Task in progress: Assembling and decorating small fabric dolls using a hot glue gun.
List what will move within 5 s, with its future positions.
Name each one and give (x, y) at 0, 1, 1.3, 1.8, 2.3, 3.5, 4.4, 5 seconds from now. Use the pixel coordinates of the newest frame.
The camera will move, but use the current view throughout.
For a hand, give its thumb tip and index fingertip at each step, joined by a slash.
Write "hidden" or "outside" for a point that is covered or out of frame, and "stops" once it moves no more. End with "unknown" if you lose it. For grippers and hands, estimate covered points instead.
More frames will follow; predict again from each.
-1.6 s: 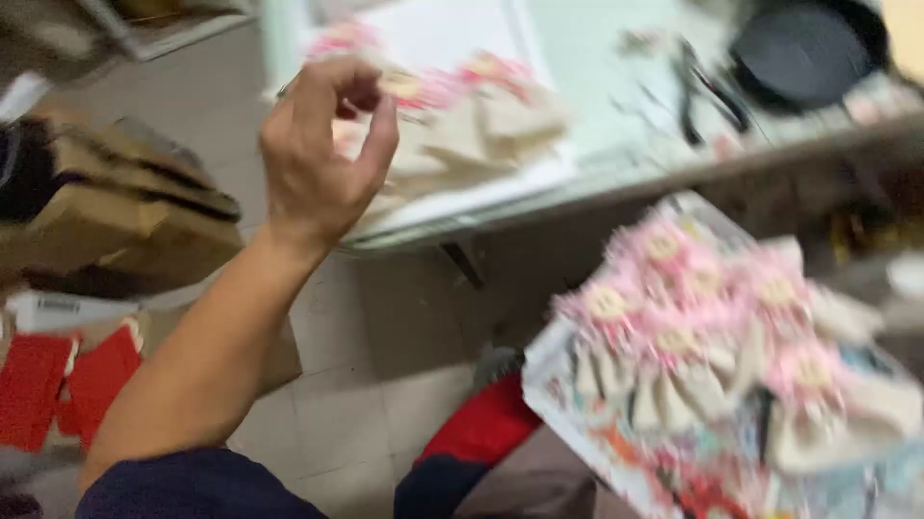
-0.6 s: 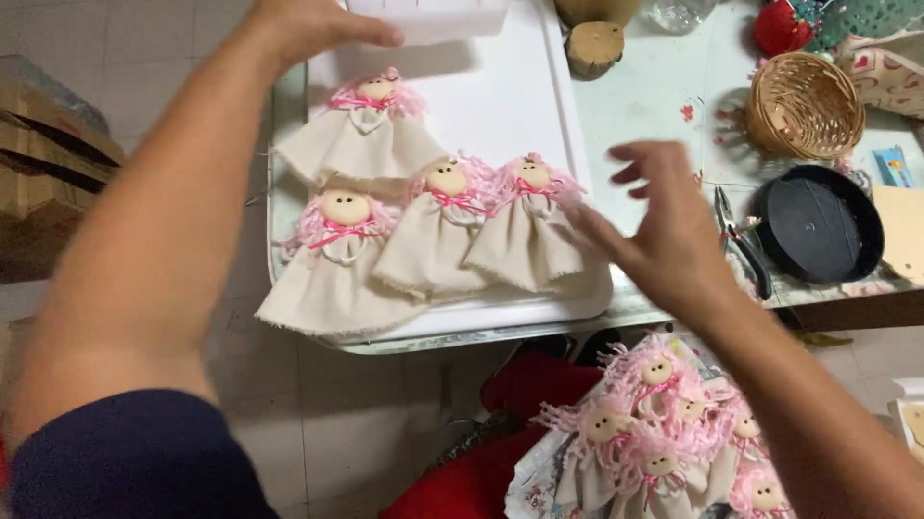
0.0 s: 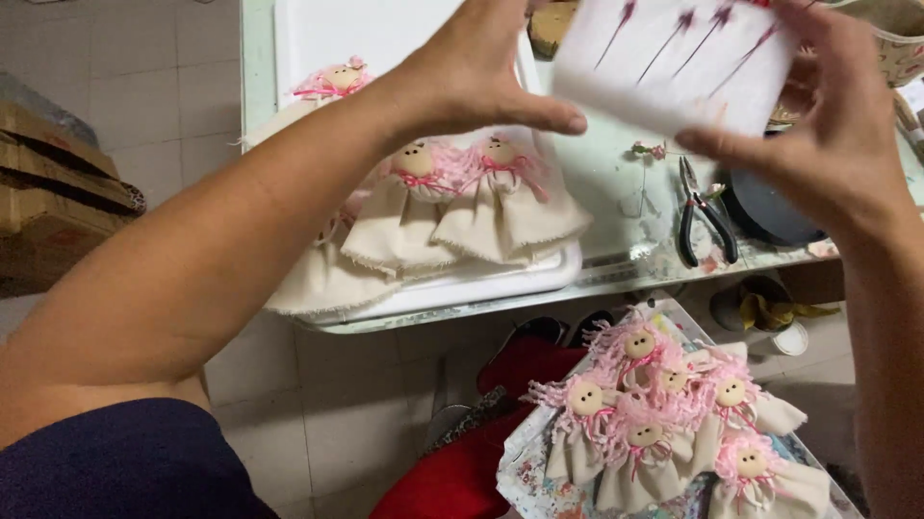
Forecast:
white foam block with star pins: (673, 65) (634, 54) stops
white plastic tray: (411, 115) (431, 113) (410, 114) (397, 150) (412, 177) (441, 207) stops
pink-haired fabric doll: (325, 94) (325, 94) (325, 94) (325, 94) (325, 94) (306, 187) (290, 174) (272, 166)
pink-haired fabric doll: (329, 267) (329, 267) (329, 267) (329, 267) (329, 267) (329, 267) (423, 143) (337, 147)
left hand: (583, 126)/outside (302, 47)/(230, 32) (270, 78)/(251, 80) (237, 152)/(249, 169) (342, 343)/(370, 335) (274, 169)/(252, 140) (290, 191)/(237, 163) (289, 186)/(256, 161)
right hand: (688, 136)/outside (498, 310)/(497, 293) (443, 354)/(443, 311) (409, 369)/(401, 380) (627, 247)/(618, 261) (439, 319)/(404, 294) (399, 151)/(427, 127) (393, 143)/(392, 113)

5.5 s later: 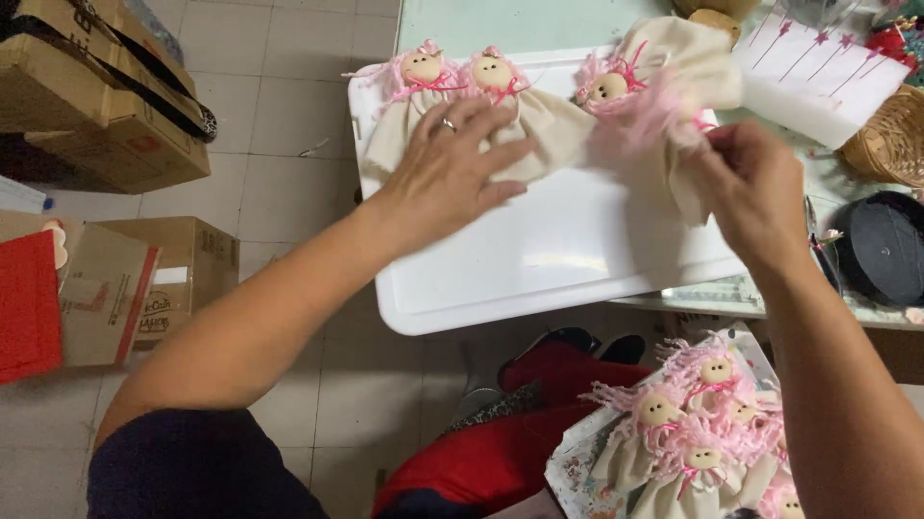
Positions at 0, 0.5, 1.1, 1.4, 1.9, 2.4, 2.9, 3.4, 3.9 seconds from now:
pink-haired fabric doll: (513, 112) (487, 102) stops
pink-haired fabric doll: (679, 141) (565, 89) (560, 98) stops
pink-haired fabric doll: (667, 69) (667, 69) (674, 90) (721, 62) (633, 100) hidden hidden hidden (620, 102)
left hand: (518, 185)/(528, 142) (510, 195)/(507, 167) (569, 197)/(592, 115) (572, 187)/(574, 132) (569, 190)/(566, 152) (619, 347)/(646, 320) outside outside outside
right hand: (689, 150)/(692, 152) (537, 105)/(555, 131) (654, 128)/(669, 111) (719, 97)/(736, 77) (574, 132)/(595, 102) outside outside outside outside

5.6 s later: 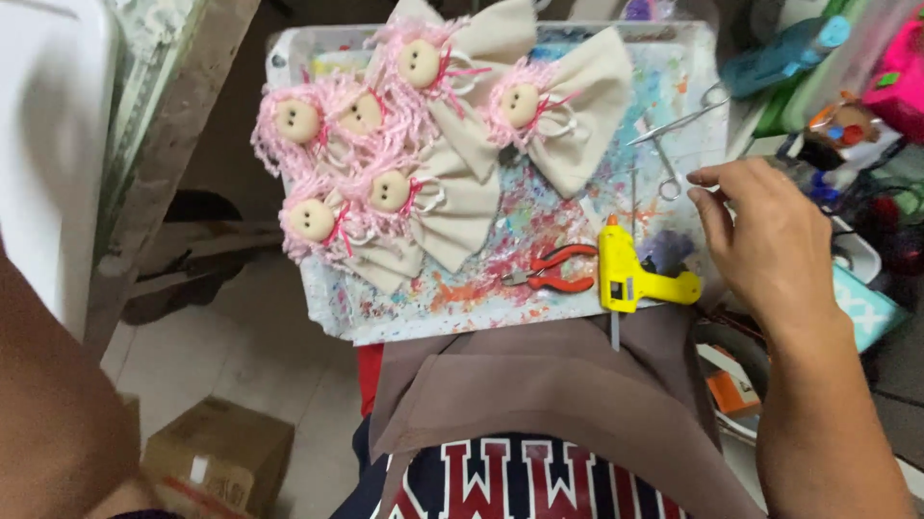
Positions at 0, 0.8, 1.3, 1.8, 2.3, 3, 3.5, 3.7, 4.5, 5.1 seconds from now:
red-handled cutting pliers: (554, 270) (563, 267) (584, 299) (568, 317) (552, 322) (554, 324) (549, 318) (560, 272) hidden hidden
small pink artificial flower: hidden (462, 271) (524, 315) (522, 322) (516, 326) (503, 342) (471, 332) (470, 339) (352, 300) (433, 312)
small green flower calyx: hidden (468, 277) (534, 317) (532, 324) hidden hidden hidden hidden (358, 300) (435, 318)
left hand: outside (456, 291)/(458, 243) (521, 338)/(527, 279) (525, 345)/(528, 306) (517, 348)/(516, 299) (508, 355)/(519, 322) (479, 349)/(494, 305) (474, 353)/(497, 307) (338, 310)/(351, 267) (416, 321)/(433, 292)
right hand: (698, 192)/(695, 179) (558, 255)/(542, 245) (584, 293)/(567, 268) (564, 310)/(542, 284) (536, 325)/(527, 312) (540, 332)/(520, 302) (545, 329)/(526, 304) (526, 272)/(508, 260) outside (491, 315)/(481, 303)

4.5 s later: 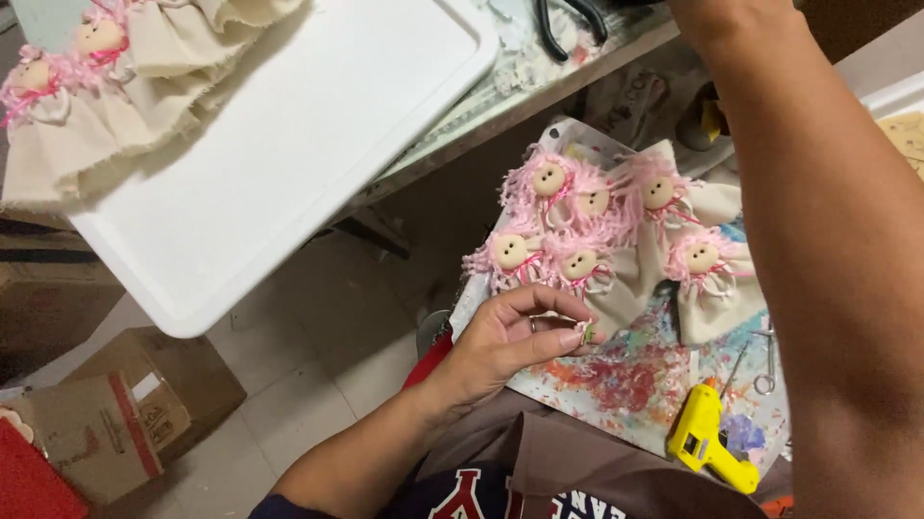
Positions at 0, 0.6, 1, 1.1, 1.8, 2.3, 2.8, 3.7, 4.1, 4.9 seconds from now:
small pink artificial flower: (583, 332) (608, 374) (654, 420) (669, 435) (671, 443) (668, 444) (688, 447) (683, 469) (690, 470) (678, 480)
small green flower calyx: (589, 334) (607, 379) (655, 425) (669, 439) (676, 445) (674, 444) (685, 442) (686, 473) (690, 477) (681, 487)
left hand: (578, 334)/(586, 306) (596, 374)/(610, 358) (640, 421)/(646, 411) (651, 432)/(657, 421) (659, 462)/(660, 430) (665, 467)/(661, 426) (680, 465)/(687, 447) (681, 490)/(690, 481) (681, 496)/(691, 481) (672, 492)/(673, 474)
right hand: outside/(693, 11) (592, 399)/(589, 384) (688, 442)/(688, 426) (694, 471)/(694, 449) (688, 465)/(691, 456) (689, 463)/(697, 461) (690, 457)/(696, 446) (681, 492)/(697, 480) (684, 493)/(700, 484) (704, 491)/(692, 479)

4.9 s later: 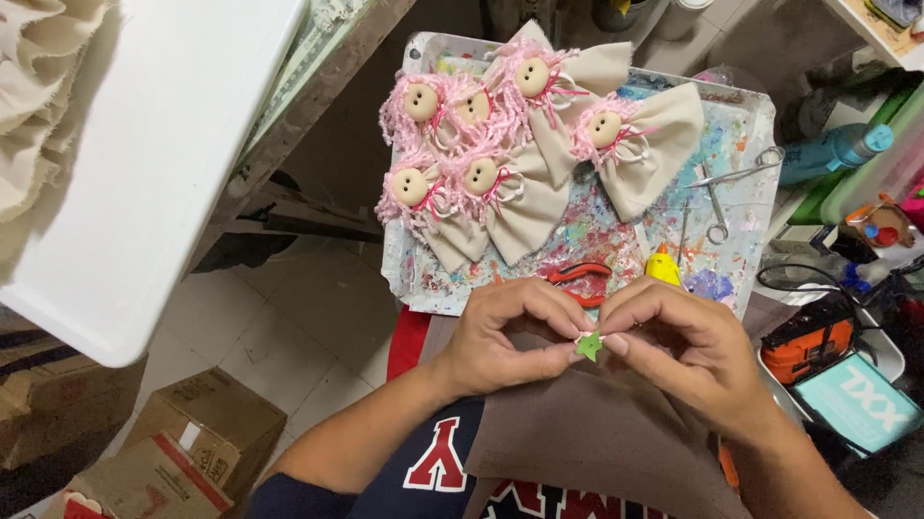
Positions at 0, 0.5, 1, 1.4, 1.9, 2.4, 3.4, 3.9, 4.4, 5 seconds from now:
small pink artificial flower: (585, 340) (588, 343) (585, 327) (585, 319) (591, 334) (593, 331) (599, 340) (601, 344) (601, 347) (593, 319)
small green flower calyx: (589, 346) (593, 349) (587, 334) (588, 323) (597, 332) (599, 328) (604, 338) (608, 339) (628, 326) (634, 337)
left hand: (580, 353)/(574, 335) (582, 349)/(584, 331) (581, 345)/(578, 327) (575, 336)/(573, 315) (586, 349)/(582, 328) (588, 343)/(587, 322) (602, 352)/(592, 340) (600, 354)/(591, 340) (594, 355)/(590, 338) (588, 329)/(590, 312)
right hand: (613, 342)/(602, 336) (605, 330)/(607, 342) (601, 320)/(611, 317) (611, 345)/(625, 311) (611, 342)/(613, 330) (605, 340)/(614, 328) (610, 344)/(626, 339) (611, 342)/(623, 342) (631, 330)/(635, 333) (643, 347)/(639, 346)

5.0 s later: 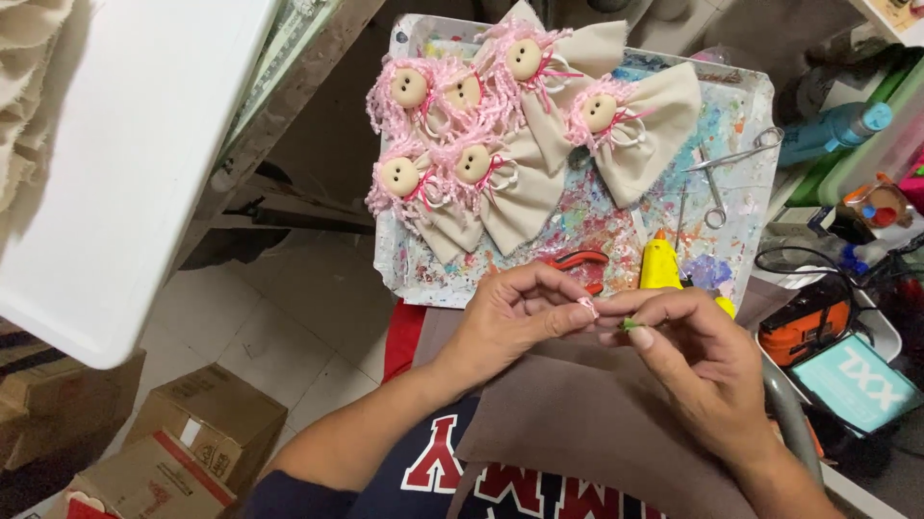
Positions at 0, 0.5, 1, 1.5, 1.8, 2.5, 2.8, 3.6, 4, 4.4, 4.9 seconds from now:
small green flower calyx: (630, 324) (642, 289) (633, 309) (628, 307) (626, 306) (624, 294) (624, 295) (627, 295) (625, 297) (620, 293) (628, 300)
left hand: (583, 317)/(584, 300) (577, 280)/(571, 270) (585, 267)/(587, 267) (616, 307)/(613, 310) (618, 304)/(616, 306) (615, 296)/(611, 304) (614, 297)/(613, 302) (617, 302)/(617, 295) (616, 302)/(615, 297) (611, 298)/(609, 297) (614, 306)/(614, 304)
right hand: (639, 335)/(635, 333) (647, 299)/(645, 295) (646, 333)/(642, 318) (651, 333)/(645, 325) (632, 316)/(632, 302) (667, 296)/(668, 304) (663, 289)/(656, 247) (639, 296)/(641, 304) (633, 304)/(635, 302) (671, 291)/(668, 291) (646, 303)/(646, 289)

